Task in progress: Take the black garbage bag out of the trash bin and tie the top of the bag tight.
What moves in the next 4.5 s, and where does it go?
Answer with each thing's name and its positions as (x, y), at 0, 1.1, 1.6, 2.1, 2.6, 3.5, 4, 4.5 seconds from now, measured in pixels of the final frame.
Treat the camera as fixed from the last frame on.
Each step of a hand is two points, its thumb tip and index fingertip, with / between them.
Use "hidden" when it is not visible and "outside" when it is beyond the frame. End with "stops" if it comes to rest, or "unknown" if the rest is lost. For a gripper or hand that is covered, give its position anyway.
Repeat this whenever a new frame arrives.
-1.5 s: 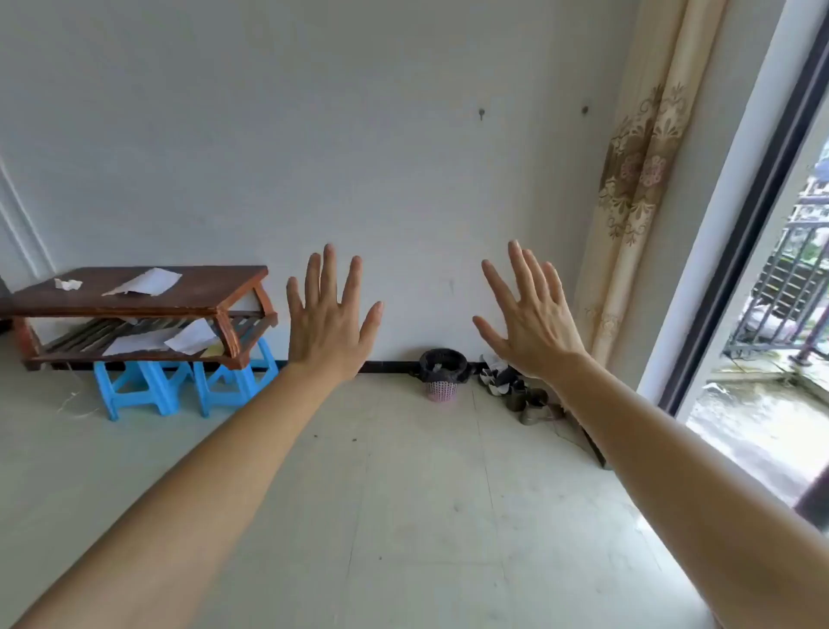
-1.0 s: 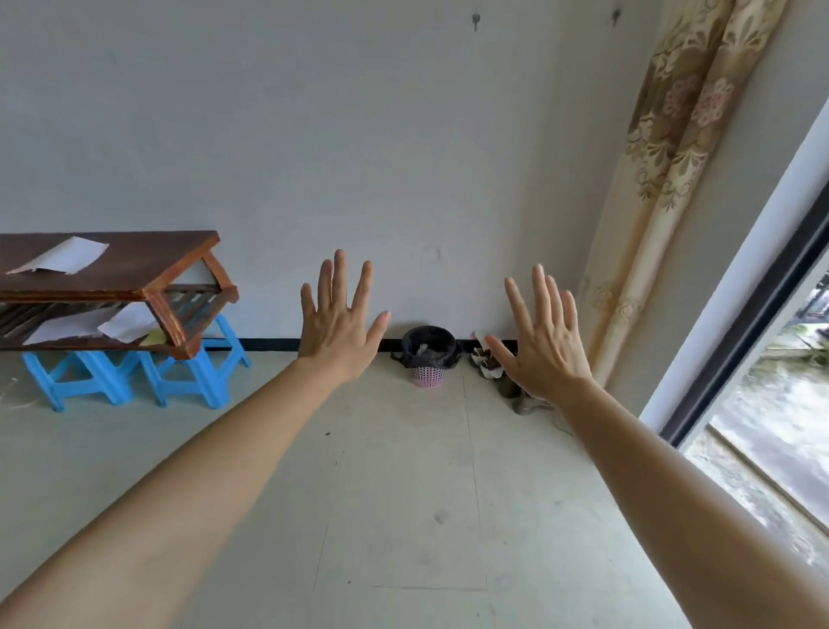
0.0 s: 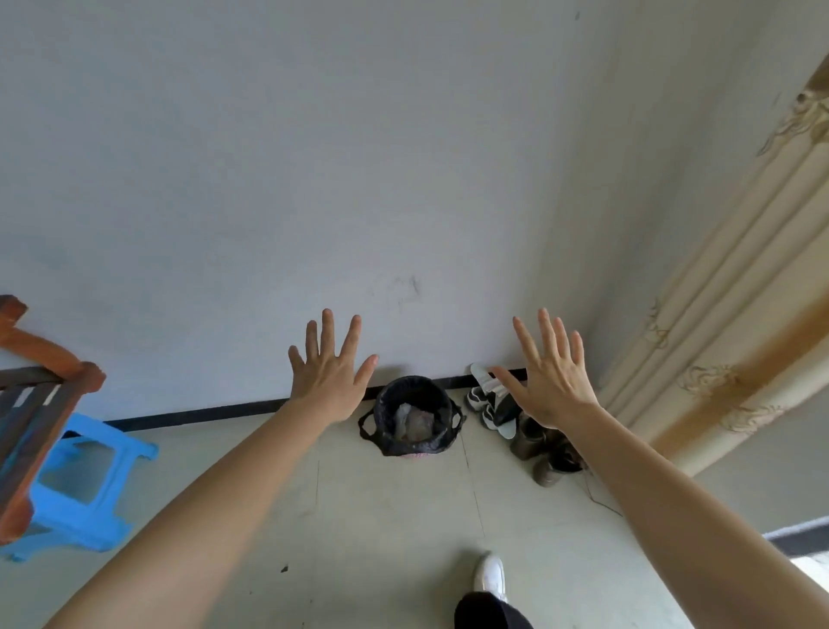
black garbage bag: (412, 415) (413, 406) (412, 403) (413, 386) (411, 371) (314, 378) (317, 434) (317, 437)
left hand: (371, 352)/(351, 314) (373, 408)/(363, 414) (360, 404)/(363, 402) (381, 378)/(382, 374) (379, 356)/(380, 364) (270, 367)/(272, 370) (288, 435)/(270, 434) (292, 436)/(271, 435)
right hand: (498, 365)/(523, 315) (447, 400)/(465, 398) (454, 391)/(452, 396) (440, 363)/(438, 368) (439, 347)/(442, 355) (346, 343)/(352, 344) (332, 422)/(352, 401) (328, 429)/(351, 405)

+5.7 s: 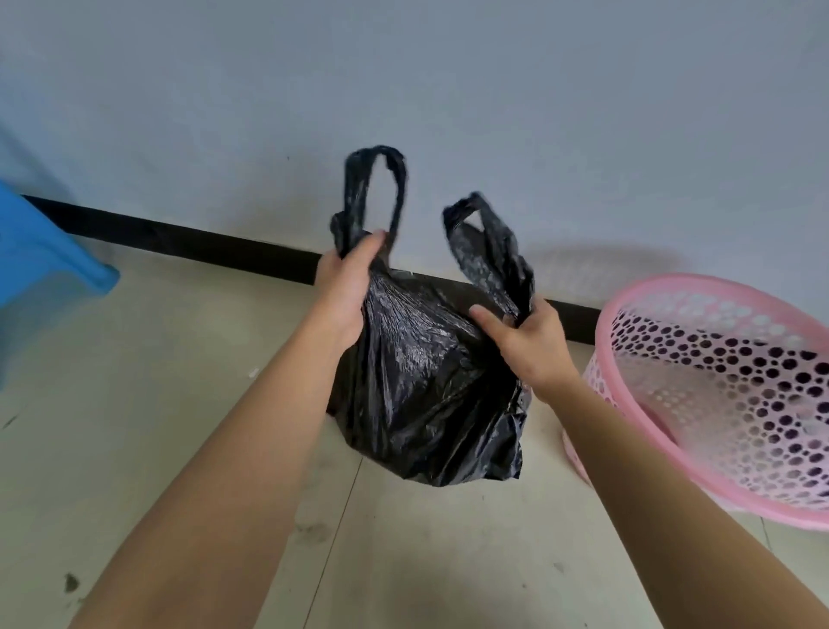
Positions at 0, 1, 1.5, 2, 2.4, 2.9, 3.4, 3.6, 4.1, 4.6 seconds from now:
black garbage bag: (427, 374) (431, 391) (422, 404) (434, 401) (431, 386) (412, 381) (421, 394) (431, 394) (436, 404) (439, 410)
left hand: (388, 235)/(394, 248) (408, 282)/(392, 286) (424, 291)/(416, 309) (412, 277)/(418, 321) (392, 277)/(405, 270) (382, 295)/(384, 305) (400, 312)/(391, 306) (394, 291)/(382, 282) (372, 310)/(361, 306) (414, 313)/(389, 299)
right hand: (474, 301)/(488, 300) (458, 328)/(474, 341) (440, 349)/(451, 352) (473, 272)/(465, 281) (480, 303)/(461, 302) (460, 331)/(448, 334) (463, 318)/(456, 325) (453, 313)/(463, 327) (456, 329)/(435, 356) (447, 332)/(429, 315)

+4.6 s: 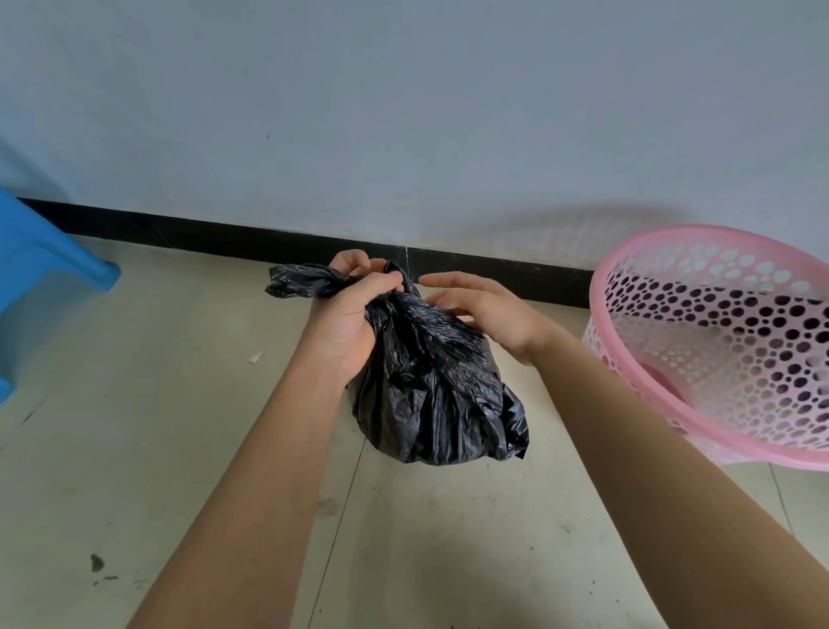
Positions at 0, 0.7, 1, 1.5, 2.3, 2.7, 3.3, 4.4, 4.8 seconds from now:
left hand: (400, 284)/(372, 270) (396, 270)/(376, 258) (388, 245)/(410, 263) (289, 319)/(302, 344) (350, 262)/(379, 296) (382, 311)/(368, 321) (350, 294)/(371, 317) (380, 317)/(400, 337) (398, 313)/(409, 340)
right hand: (437, 302)/(418, 286) (455, 242)/(448, 258) (464, 212)/(480, 255) (476, 297)/(505, 292) (476, 275)/(461, 285) (436, 315)/(436, 330) (422, 344)/(423, 343) (420, 311)/(412, 309) (439, 245)/(427, 265)

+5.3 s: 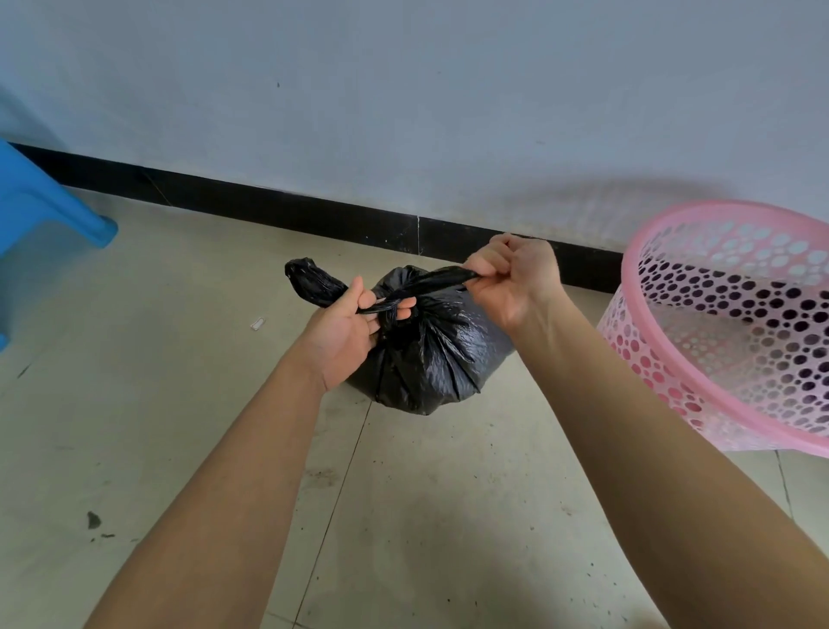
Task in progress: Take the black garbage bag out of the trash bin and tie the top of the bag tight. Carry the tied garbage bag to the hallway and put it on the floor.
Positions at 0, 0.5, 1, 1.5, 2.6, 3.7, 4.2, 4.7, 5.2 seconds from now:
black garbage bag: (427, 344) (419, 316) (395, 328) (417, 328) (431, 373) (423, 372) (431, 375) (405, 207) hidden
left hand: (361, 279)/(365, 306) (396, 290)/(355, 287) (388, 276)/(338, 279) (389, 302)/(346, 285) (395, 308)/(406, 293) (372, 265)/(381, 262) (380, 311)/(363, 328) (309, 130)/(323, 176) unknown
right hand: (490, 257)/(516, 253) (460, 251)/(453, 266) (424, 274)/(433, 309) (439, 305)/(461, 317) (435, 331)/(438, 325) (450, 282)/(455, 283) (470, 321)/(494, 318) (473, 123)/(495, 127) unknown

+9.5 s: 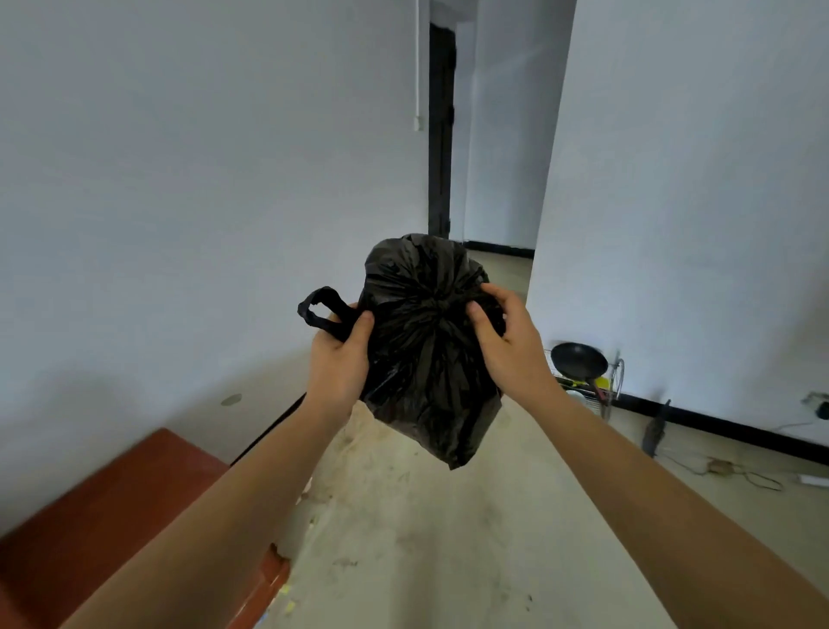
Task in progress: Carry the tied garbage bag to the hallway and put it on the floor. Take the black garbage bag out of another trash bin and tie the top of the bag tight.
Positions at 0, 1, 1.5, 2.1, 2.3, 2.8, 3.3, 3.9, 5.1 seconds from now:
black garbage bag: (429, 341) (453, 154) (427, 143) (439, 153) (440, 159) (436, 228) (430, 270) (434, 233) hidden
left hand: (368, 311)/(381, 303) (432, 161)/(434, 160) (414, 153)/(415, 150) (430, 163)/(431, 160) (431, 169)/(432, 168) (428, 233)/(428, 236) (421, 274)/(423, 274) (430, 222)/(429, 224) (502, 130)/(512, 121)
right hand: (472, 303)/(479, 284) (466, 161)/(469, 159) (439, 149)/(441, 145) (448, 162)/(449, 161) (448, 169)/(449, 169) (444, 234)/(445, 236) (436, 276)/(436, 278) (447, 227)/(450, 226) (503, 139)/(513, 126)

